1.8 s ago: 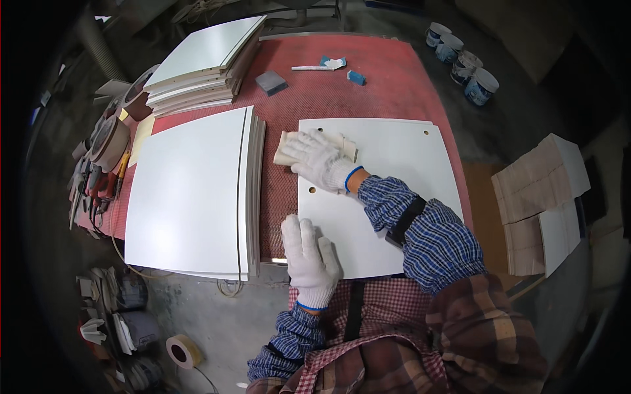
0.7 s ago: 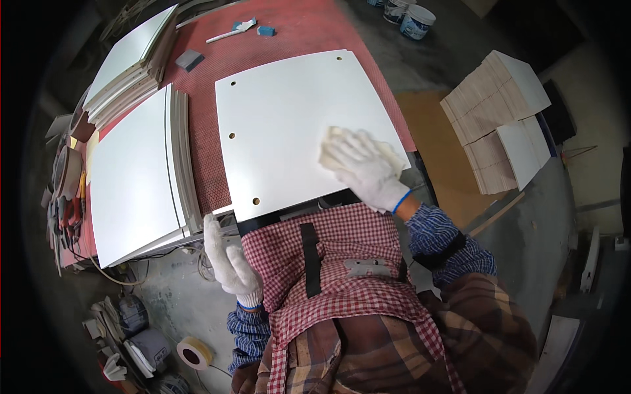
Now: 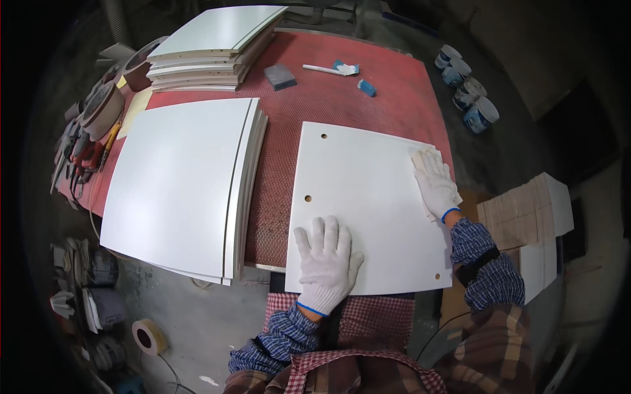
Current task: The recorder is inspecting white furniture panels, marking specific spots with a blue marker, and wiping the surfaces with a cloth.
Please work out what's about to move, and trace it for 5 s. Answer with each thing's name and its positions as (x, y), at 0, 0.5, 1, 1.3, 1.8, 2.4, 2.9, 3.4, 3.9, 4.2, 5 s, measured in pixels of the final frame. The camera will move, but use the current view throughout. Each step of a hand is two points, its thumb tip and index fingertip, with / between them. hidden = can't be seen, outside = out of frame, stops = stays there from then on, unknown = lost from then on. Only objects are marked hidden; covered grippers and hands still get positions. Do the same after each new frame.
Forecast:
white panel with holes and groove: (375, 207) (375, 207) (375, 207) (375, 207) (375, 207) (375, 207) (375, 207) (375, 207) (375, 207) (375, 207) (358, 193)
cream wiping cloth: (428, 177) (303, 136) (393, 133) (393, 133) (393, 133) (393, 133) (393, 133) (380, 115) (297, 242) (401, 204) (391, 154)
blue block marker: (367, 88) (367, 88) (367, 88) (370, 89) (303, 118) (312, 115) (358, 81) stops
left hand: (359, 255)/(342, 228) (364, 265)/(348, 237) (366, 267)/(346, 239) (368, 270)/(352, 240) (369, 274)/(351, 244) (371, 275)/(354, 245) (365, 273)/(350, 244) (330, 246)/(319, 226) (254, 272)/(246, 253) (282, 242)/(264, 222) (285, 258)/(282, 256)
right hand: (417, 175)/(422, 154) (312, 166)/(300, 143) (390, 117)/(400, 99) (372, 97)/(379, 83) (318, 109)/(305, 112) (320, 113)/(307, 114) (362, 100)/(366, 76) (385, 117)/(388, 105) (313, 274)/(292, 262) (387, 234)/(386, 208) (382, 173)/(377, 150)

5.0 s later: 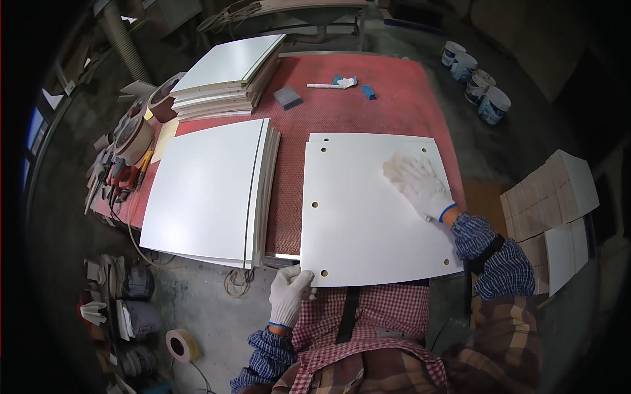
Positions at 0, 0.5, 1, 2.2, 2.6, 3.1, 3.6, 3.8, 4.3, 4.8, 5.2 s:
white panel with holes and groove: (378, 209) (381, 212) (360, 256) (371, 268) (359, 130) (362, 185) (380, 203) stops
cream wiping cloth: (406, 172) (445, 194) (440, 301) (469, 287) (486, 176) (460, 207) (402, 244) (396, 242) (427, 151) (305, 172) (371, 251)
left hand: (309, 272)/(307, 270) (299, 267)/(313, 269) (275, 316)/(284, 321) (277, 309)/(280, 295) (225, 154)/(232, 144) (279, 187)/(280, 190) (304, 205)/(296, 197) (317, 237)/(300, 220) (325, 252)/(312, 231) (323, 255)/(306, 241) (273, 323)/(255, 299)
right hand: (401, 187)/(396, 165) (434, 205)/(426, 182) (451, 300)/(454, 286) (483, 294)/(474, 280) (490, 172)/(481, 164) (459, 200)/(451, 197) (408, 258)/(406, 234) (388, 264)/(388, 235) (415, 158)/(422, 141) (311, 190)/(303, 166) (378, 268)/(366, 243)

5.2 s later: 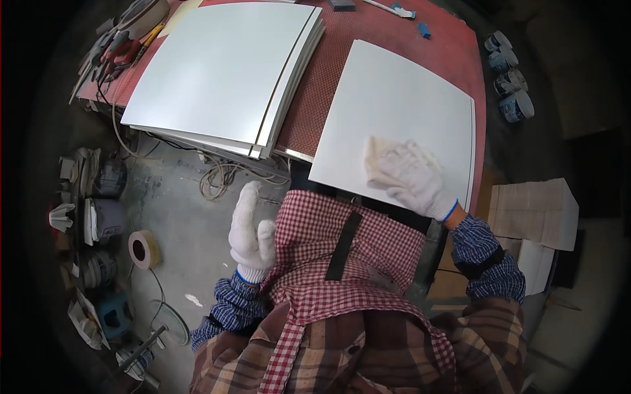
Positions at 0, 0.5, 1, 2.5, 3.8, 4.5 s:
white panel with holes and groove: (402, 123) (402, 123) (402, 123) (402, 123) (402, 137) (407, 113)
cream wiping cloth: (392, 165) (320, 164) (436, 186) (318, 165) (460, 126) (464, 236)
left hand: (266, 223)/(248, 190) (269, 189)/(275, 177) (312, 167)/(314, 176) (258, 170)/(317, 168) (339, 175)/(358, 195) (371, 146)/(373, 147)
right hand: (389, 189)/(384, 159) (300, 190)/(300, 153) (414, 192)/(427, 168) (315, 193)/(305, 158) (451, 137)/(458, 117) (481, 237)/(469, 216)

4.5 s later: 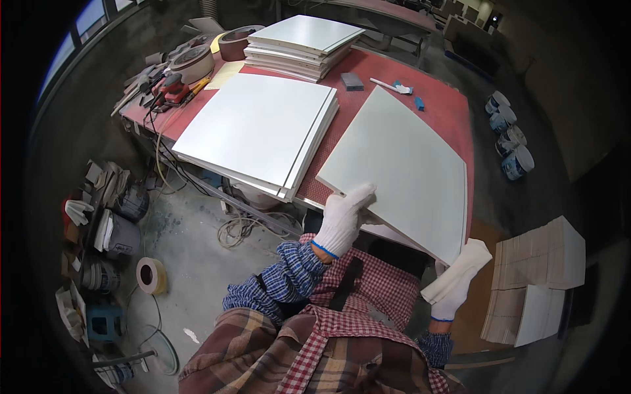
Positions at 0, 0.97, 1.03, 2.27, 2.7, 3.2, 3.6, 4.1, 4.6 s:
white panel with holes and groove: (402, 169) (258, 133) (262, 133) (274, 125) stops
white panel with holes and groove: (386, 234) (386, 234) (386, 234) (386, 234) (386, 234) (386, 234) (386, 234) (406, 204) (404, 203)
cream wiping cloth: (457, 271) (305, 204) (325, 204) (456, 190) (393, 121) (358, 224) (461, 208) (429, 242) (388, 141)
left hand: (366, 184)/(370, 189) (184, 152)/(194, 166) (179, 155)/(191, 173) (367, 200)/(367, 183) (372, 210)/(374, 190) (325, 179)/(333, 165) (369, 197)/(363, 177) (322, 227)/(311, 212) (344, 235)/(345, 238)
right hand: (472, 268)/(462, 254) (309, 196)/(309, 192) (329, 199)/(327, 191) (443, 204)/(452, 186) (384, 142)/(381, 125) (349, 251)/(340, 226) (455, 217)/(462, 200) (410, 260)/(420, 235) (378, 158)/(373, 138)

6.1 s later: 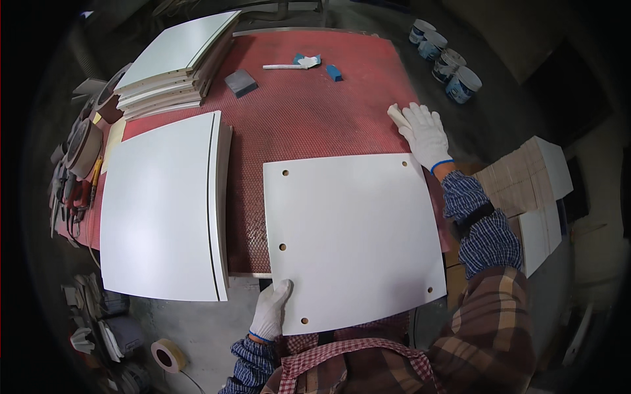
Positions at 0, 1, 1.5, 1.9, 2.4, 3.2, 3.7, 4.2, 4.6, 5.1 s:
white panel with holes and groove: (353, 241) (343, 229) (347, 235) (342, 232) (331, 224) (331, 226) (337, 228) (344, 233) (348, 228) (348, 235)
cream wiping cloth: (400, 118) hidden hidden (379, 108) (379, 108) (379, 108) (379, 108) (379, 108) (371, 102) (302, 150)
blue block marker: (334, 73) (316, 57) (313, 52) (296, 79) (249, 150) (254, 152) (274, 99) (330, 71) (325, 74) (325, 74)
left hand: (287, 281)/(295, 278) (296, 292)/(310, 300) (300, 304)/(315, 308) (301, 292)/(312, 291) (299, 283)/(312, 286) (298, 284)/(313, 289) (300, 287)/(313, 289) (298, 291)/(310, 294) (295, 284)/(307, 287) (274, 310)/(291, 305)
right hand: (401, 134)/(404, 108) (327, 53)/(321, 49) (323, 50)/(314, 44) (314, 73)/(310, 63) (273, 142)/(252, 141) (273, 143)/(256, 145) (297, 98)/(287, 84) (337, 75)/(348, 69) (372, 115)/(384, 92) (309, 163)/(302, 140)

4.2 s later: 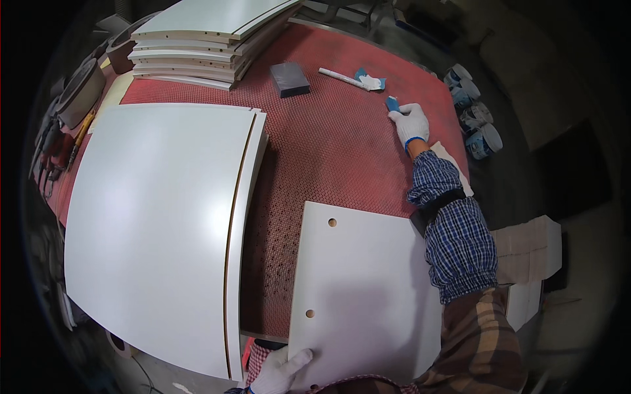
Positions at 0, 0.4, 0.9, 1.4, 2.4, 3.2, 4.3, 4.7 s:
white panel with holes and groove: (373, 300) (374, 292) (372, 299) (384, 309) (482, 278) (411, 234) (392, 281) (384, 290)
cream wiping cloth: (449, 163) (431, 158) (366, 212) (315, 391) (533, 291) (492, 257) (346, 336) (344, 197)
left hand: (310, 354)/(317, 352) (303, 340)/(310, 340) (274, 364)/(288, 354) (227, 355)/(298, 343) outside/(370, 337) (294, 260)/(297, 251) (306, 329)/(312, 323) (312, 337)/(319, 328)
right hand: (395, 109)/(406, 106) (419, 167)/(435, 145) (351, 211)/(348, 180) outside/(297, 388) (538, 288)/(528, 265) (499, 228)/(481, 222) (340, 328)/(326, 299) (331, 195)/(334, 165)

